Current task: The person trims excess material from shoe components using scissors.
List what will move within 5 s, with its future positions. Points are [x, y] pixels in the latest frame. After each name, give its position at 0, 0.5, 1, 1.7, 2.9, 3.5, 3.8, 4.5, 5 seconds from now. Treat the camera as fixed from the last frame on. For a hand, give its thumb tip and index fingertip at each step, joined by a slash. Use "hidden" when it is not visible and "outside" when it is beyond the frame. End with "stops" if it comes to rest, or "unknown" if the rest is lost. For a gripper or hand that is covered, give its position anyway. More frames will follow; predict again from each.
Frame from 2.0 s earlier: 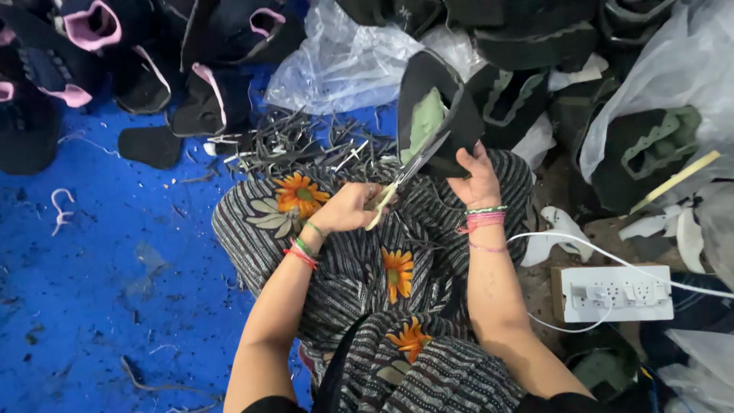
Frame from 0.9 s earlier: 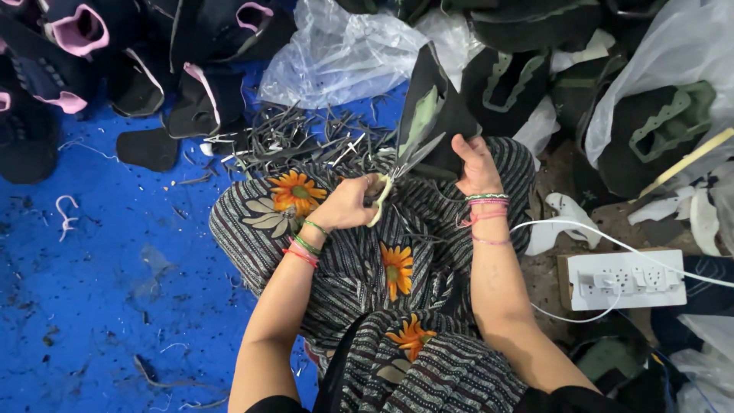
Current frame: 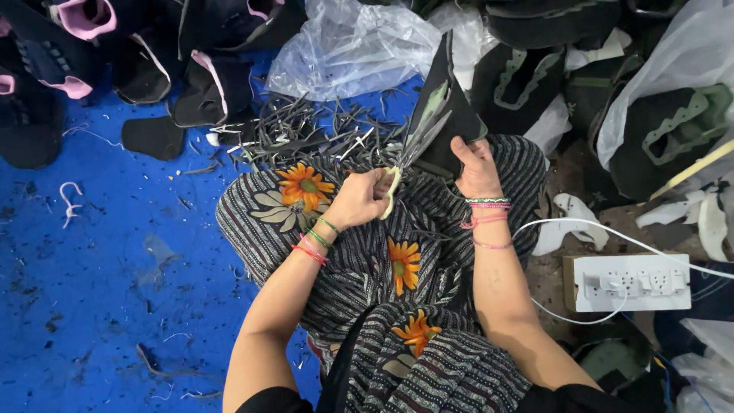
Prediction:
scissors with pale yellow handles: [401, 166] [409, 171] [405, 168] [405, 161] [403, 173] [404, 181] [397, 162] [406, 179] [384, 153]
black shoe upper with green tongue: [445, 115] [443, 112] [460, 105] [462, 99] [451, 110] [440, 113] [450, 112] [460, 115] [454, 118]
left hand: [385, 200]/[389, 176] [394, 203]/[400, 175] [388, 201]/[388, 193] [393, 197]/[398, 170] [391, 208]/[399, 197] [385, 222]/[401, 207] [392, 200]/[398, 191] [390, 215]/[400, 206] [385, 195]/[385, 184]
right hand: [457, 140]/[451, 122] [461, 146]/[459, 122] [455, 143]/[457, 110] [453, 145]/[452, 129] [464, 153]/[465, 126] [472, 151]/[462, 131] [480, 141]/[471, 122] [493, 139]/[481, 121] [530, 134]/[499, 135]

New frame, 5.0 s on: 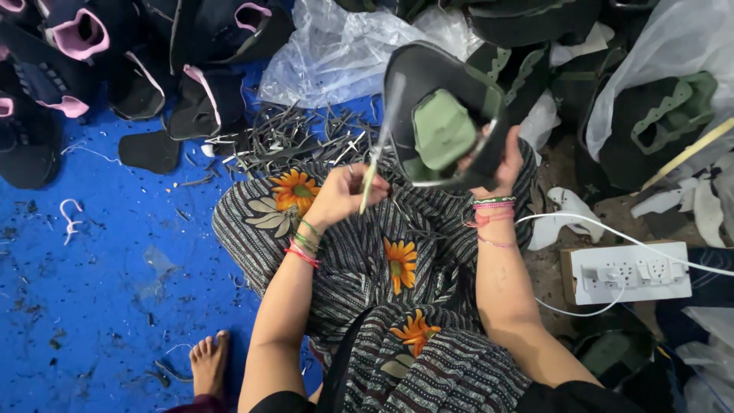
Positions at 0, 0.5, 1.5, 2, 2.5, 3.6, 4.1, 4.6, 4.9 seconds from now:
scissors with pale yellow handles: [376, 155] [324, 132] [415, 229] [413, 222] [404, 226] [391, 233] [386, 241] [381, 235] [373, 231]
black shoe upper with green tongue: [444, 117] [371, 142] [426, 141] [421, 148] [428, 148] [447, 153] [458, 157] stops
left hand: [380, 197]/[380, 186] [362, 167]/[352, 155] [434, 267]/[444, 263] [434, 263]/[443, 250] [417, 271]/[430, 256] [395, 279]/[416, 273] [400, 285]/[409, 289] [394, 280]/[399, 288] [378, 280]/[397, 280]
right hand: [520, 128]/[490, 131] [393, 214]/[380, 185] [436, 143]/[441, 118] [428, 153]/[440, 128] [433, 157]/[448, 129] [431, 181]/[451, 139] [439, 186]/[454, 146] [432, 175]/[442, 151] [437, 171]/[449, 148]

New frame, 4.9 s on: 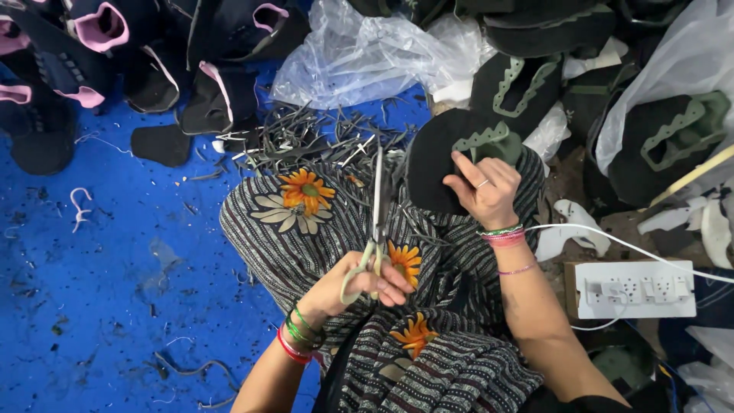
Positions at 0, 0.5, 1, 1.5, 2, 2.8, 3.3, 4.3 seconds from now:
scissors with pale yellow handles: [377, 232] [376, 229] [344, 199] [338, 197] [392, 235] [335, 187] [304, 178] [341, 174]
black shoe upper with green tongue: [461, 157] [465, 150] [461, 171] [414, 173] [457, 121] [417, 163] hidden hidden
black shoe upper with green tongue: [516, 88] [516, 88] [516, 88] [516, 88] [516, 88] [516, 88] [519, 81] [524, 69]
left hand: [380, 280]/[399, 281] [390, 275]/[391, 281] [388, 227]/[385, 216] [393, 216]/[393, 199] [412, 280]/[418, 274] [365, 199]/[360, 201] [333, 183]/[341, 179] [379, 192]/[379, 177]
right hand: [443, 174]/[455, 152] [448, 173]/[454, 157] [436, 200]/[443, 175] [421, 192]/[454, 142] [454, 162]/[478, 124] [448, 160]/[448, 134] [361, 28]/outside [484, 128]/[470, 106]

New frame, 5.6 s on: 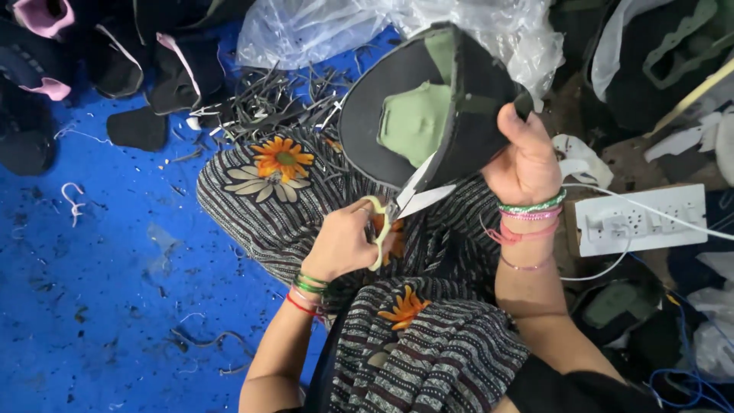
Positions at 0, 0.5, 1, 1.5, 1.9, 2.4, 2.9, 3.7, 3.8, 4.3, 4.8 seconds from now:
black shoe upper with green tongue: [434, 109] [401, 111] [376, 114] [395, 96] [387, 111] [391, 105] [411, 103] [428, 90] [428, 88] [412, 95] [432, 80]
left hand: [389, 234]/[378, 216] [385, 242]/[377, 229] [383, 247]/[375, 233] [387, 236]/[372, 211] [384, 243]/[371, 208] [384, 232]/[371, 213] [385, 237]/[372, 205] [397, 228]/[377, 191] [401, 236]/[378, 189] [387, 239]/[380, 209] [380, 246]/[376, 208]
right hand: [510, 107]/[487, 78] [477, 113]/[464, 87] [468, 112]/[454, 89] [497, 103]/[484, 76] [475, 114]/[462, 89] [479, 117]/[474, 90] [495, 121]/[487, 90] [501, 112]/[492, 87] [501, 112]/[493, 87] [497, 114]/[494, 89] [528, 101]/[520, 73]

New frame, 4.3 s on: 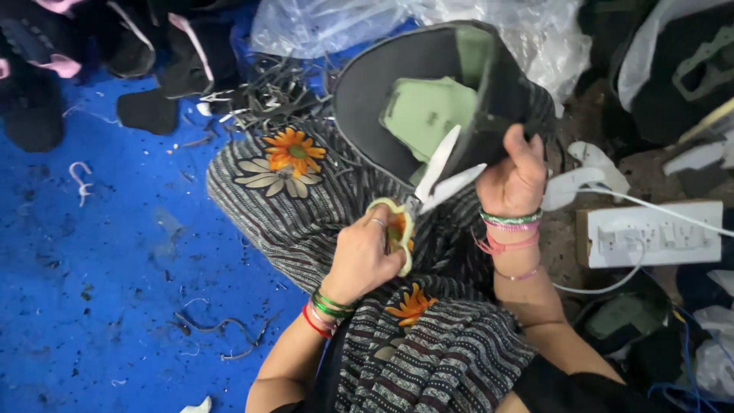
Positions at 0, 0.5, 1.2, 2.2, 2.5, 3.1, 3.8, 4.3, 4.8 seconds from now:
scissors with pale yellow handles: [413, 206] [403, 209] [415, 221] [421, 220] [413, 214] [397, 225] [400, 225] [401, 229] [406, 230]
black shoe upper with green tongue: [436, 106] [458, 92] [440, 111] [440, 111] [423, 119] [440, 111] [425, 136] [435, 116] [435, 109]
left hand: [398, 245]/[393, 215] [391, 252]/[389, 214] [390, 260]/[394, 231] [410, 259]/[408, 236] [405, 254]/[405, 230] [381, 271]/[392, 239] [386, 271]/[394, 239] [378, 270]/[389, 233] [388, 271]/[395, 241]
right hand: [515, 128]/[512, 105] [546, 117]/[539, 89] [532, 134]/[525, 94] [499, 162]/[510, 109] [479, 174]/[503, 122] [502, 162]/[481, 137] [493, 164]/[448, 132] [483, 152]/[473, 114] [485, 157]/[479, 115]

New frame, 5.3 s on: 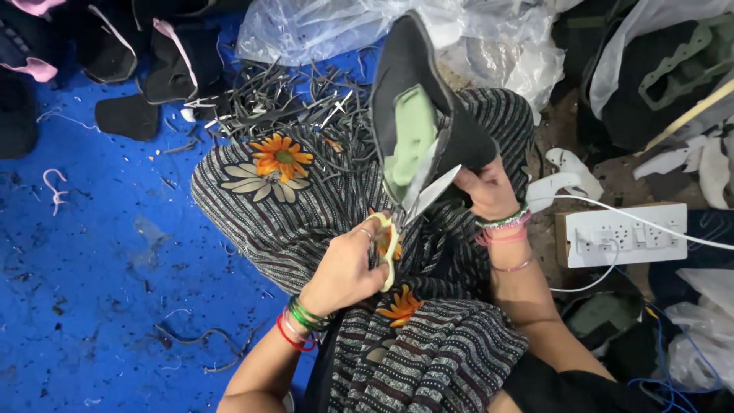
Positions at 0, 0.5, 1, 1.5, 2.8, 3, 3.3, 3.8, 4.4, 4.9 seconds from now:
scissors with pale yellow handles: [400, 218] [396, 215] [395, 211] [387, 214] [326, 155] [253, 149] [329, 172] [391, 195] [381, 232] [365, 184]
black shoe upper with green tongue: [429, 115] [430, 126] [449, 127] [455, 118] [424, 175] [453, 153] [417, 172] [401, 158] [475, 126] [422, 242]
left hand: [382, 263]/[385, 223] [382, 255]/[385, 223] [379, 256]/[384, 211] [380, 252]/[387, 232] [363, 172]/[343, 164] [312, 156]/[300, 152] [366, 197]/[349, 178] [413, 232]/[399, 210] [391, 286]/[397, 269] [385, 213]/[365, 190]
right hand: [453, 172]/[452, 131] [440, 181]/[438, 141] [439, 180]/[445, 138] [435, 180]/[442, 153] [552, 194]/[497, 180] [564, 209]/[506, 195] [429, 249]/[416, 193] [427, 190]/[430, 139] [451, 180]/[455, 157] [427, 209]/[410, 198]

